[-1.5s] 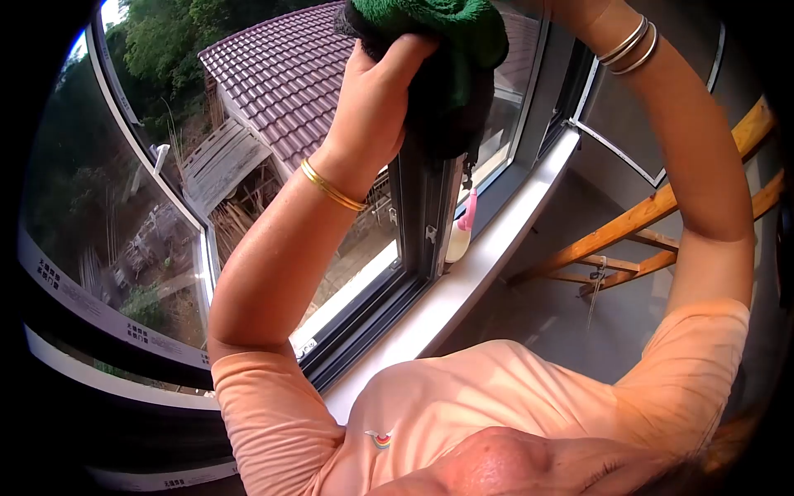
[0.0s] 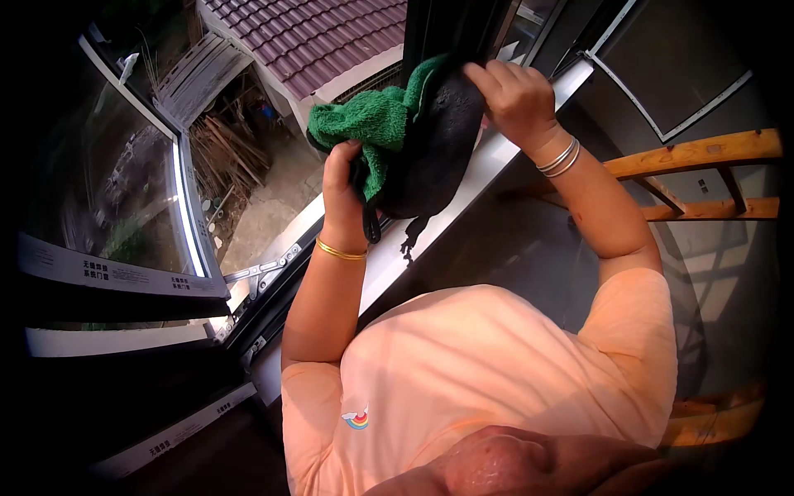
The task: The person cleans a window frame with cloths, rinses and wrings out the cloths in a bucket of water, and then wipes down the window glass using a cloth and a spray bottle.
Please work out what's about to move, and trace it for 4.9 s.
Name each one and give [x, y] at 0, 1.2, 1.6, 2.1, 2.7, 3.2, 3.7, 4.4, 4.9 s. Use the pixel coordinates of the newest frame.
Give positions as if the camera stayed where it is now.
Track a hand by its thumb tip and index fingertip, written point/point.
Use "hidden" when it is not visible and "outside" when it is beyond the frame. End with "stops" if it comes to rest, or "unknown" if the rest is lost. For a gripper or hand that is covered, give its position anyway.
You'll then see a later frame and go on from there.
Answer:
green and dark gray cloth: [403, 130] [394, 200] [397, 201] [403, 200] [393, 214] [390, 215] [412, 209] stops
left hand: [352, 141]/[385, 119] [368, 208]/[388, 192] [372, 209]/[389, 199] [380, 207]/[396, 194] [379, 214]/[390, 207] [375, 211]/[388, 203] [395, 213]/[406, 206] [384, 218]/[398, 205] [398, 212]/[409, 204]
right hand: [488, 85]/[470, 69] [459, 153]/[441, 139] [468, 162]/[444, 137] [461, 171]/[443, 138] [450, 196]/[433, 171] [435, 209]/[430, 181] [458, 192]/[447, 172] [453, 163]/[453, 159] [444, 158]/[454, 155]

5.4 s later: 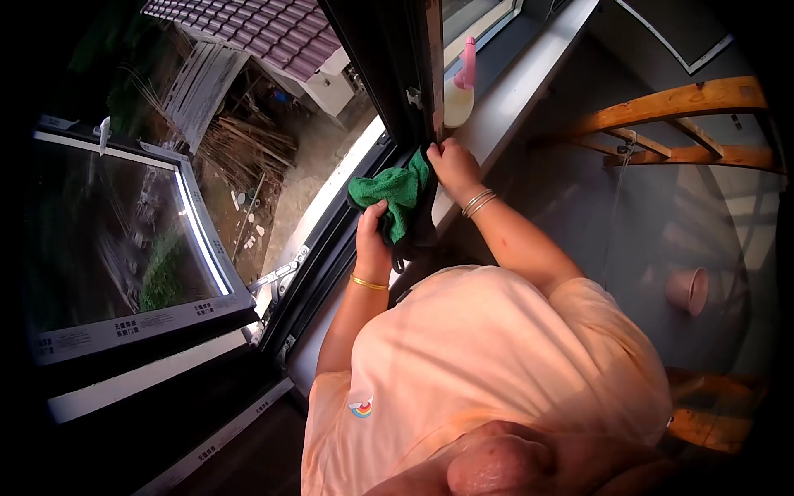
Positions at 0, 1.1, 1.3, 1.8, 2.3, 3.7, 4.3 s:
green and dark gray cloth: [397, 196] [402, 201] [390, 210] [336, 298] [306, 379] [311, 373] [324, 420]
left hand: [383, 204]/[396, 193] [387, 207]/[399, 195] [372, 217]/[384, 206] [325, 313]/[322, 291] [321, 391]/[299, 380] [309, 406]/[297, 385] [314, 453]/[306, 432]
right hand: [432, 145]/[443, 152] [424, 156]/[429, 168] [423, 162]/[428, 176] [351, 256]/[355, 271] [289, 367]/[289, 375] [329, 311]/[326, 317] [318, 350]/[317, 360]

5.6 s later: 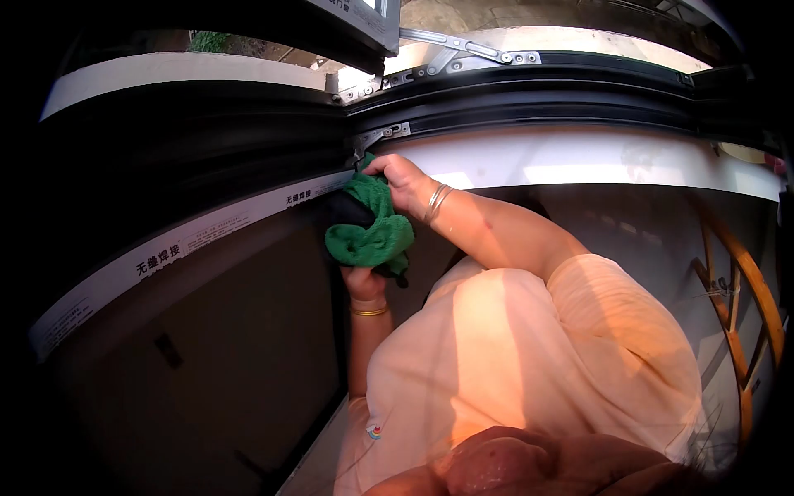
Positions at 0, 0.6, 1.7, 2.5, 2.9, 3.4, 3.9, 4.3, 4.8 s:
green and dark gray cloth: [365, 223] [373, 219] [410, 201] [617, 163] [672, 197] [659, 183] [680, 177] [692, 164] [688, 160]
left hand: [367, 253]/[357, 226] [378, 249]/[367, 220] [402, 238]/[409, 202] [625, 188]/[632, 153] [675, 227]/[683, 194] [659, 211]/[669, 182] [679, 196]/[690, 178] [691, 177]/[699, 161] [690, 173]/[699, 159]
right hand: [364, 168]/[356, 172] [371, 160]/[361, 166] [424, 148]/[414, 150] [656, 139]/[641, 127] [698, 181]/[694, 155] [694, 162]/[696, 154] [711, 178]/[713, 170] [719, 164]/[719, 155] [716, 161]/[714, 151]

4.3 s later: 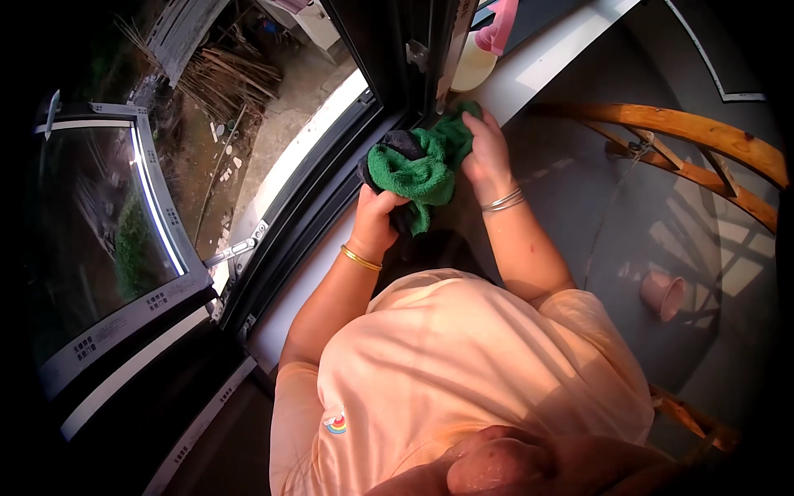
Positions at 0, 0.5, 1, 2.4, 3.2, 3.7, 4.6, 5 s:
green and dark gray cloth: [419, 165] [417, 163] [381, 206] [318, 395] [429, 300] [433, 301] [422, 312] [424, 308]
left hand: [405, 195]/[408, 167] [404, 191]/[407, 164] [371, 245]/[368, 219] [317, 415]/[301, 394] [429, 327]/[418, 313] [436, 324]/[426, 316] [423, 332]/[415, 327] [427, 331]/[415, 322]
right hand: [465, 114]/[463, 101] [464, 112]/[459, 103] [413, 149]/[407, 139] [326, 364]/[327, 360] [442, 271]/[438, 271] [451, 274]/[445, 274] [430, 285]/[428, 288] [434, 277]/[436, 279]

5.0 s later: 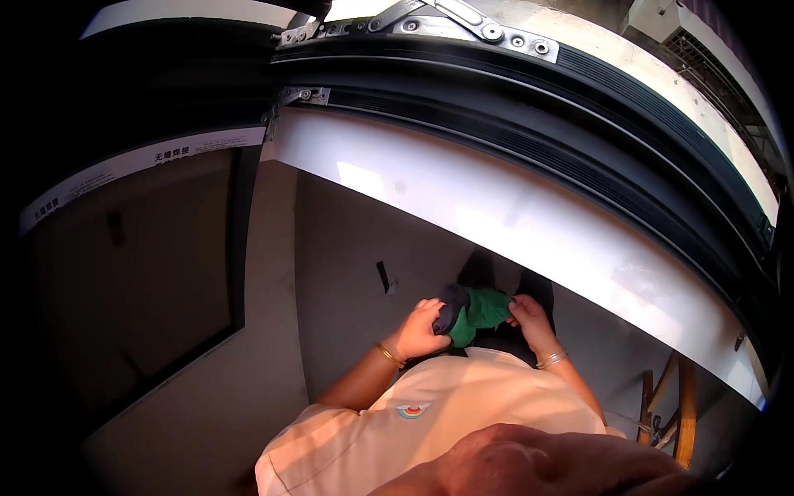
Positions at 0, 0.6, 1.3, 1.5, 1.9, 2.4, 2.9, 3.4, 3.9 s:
green and dark gray cloth: [470, 312] [470, 307] [465, 301] [464, 303] [468, 297] [467, 293] [487, 294] [553, 311] [650, 350]
left hand: [446, 337]/[449, 315] [446, 321]/[451, 295] [440, 314]/[445, 288] [437, 313]/[444, 288] [442, 302]/[448, 274] [449, 303]/[460, 287] [461, 315]/[475, 294] [551, 336]/[561, 316] [682, 350]/[691, 331]
right hand: [511, 304]/[507, 305] [510, 314]/[509, 316] [507, 308]/[504, 309] [504, 307]/[501, 307] [506, 301]/[501, 303] [498, 303]/[491, 308] [514, 308]/[506, 309] [560, 318]/[555, 314] [644, 346]/[636, 342]

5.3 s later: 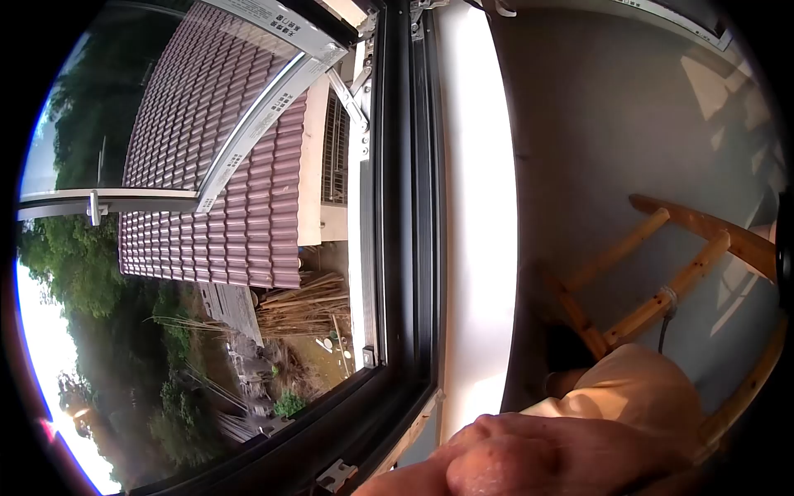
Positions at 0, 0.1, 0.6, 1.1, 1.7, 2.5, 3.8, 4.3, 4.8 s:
left hand: [470, 431]/[461, 423] [467, 437]/[458, 429] outside outside outside outside outside outside outside
right hand: [494, 402]/[500, 405] [499, 401]/[504, 404] [535, 430]/[542, 428] outside/[514, 490] outside outside outside outside outside

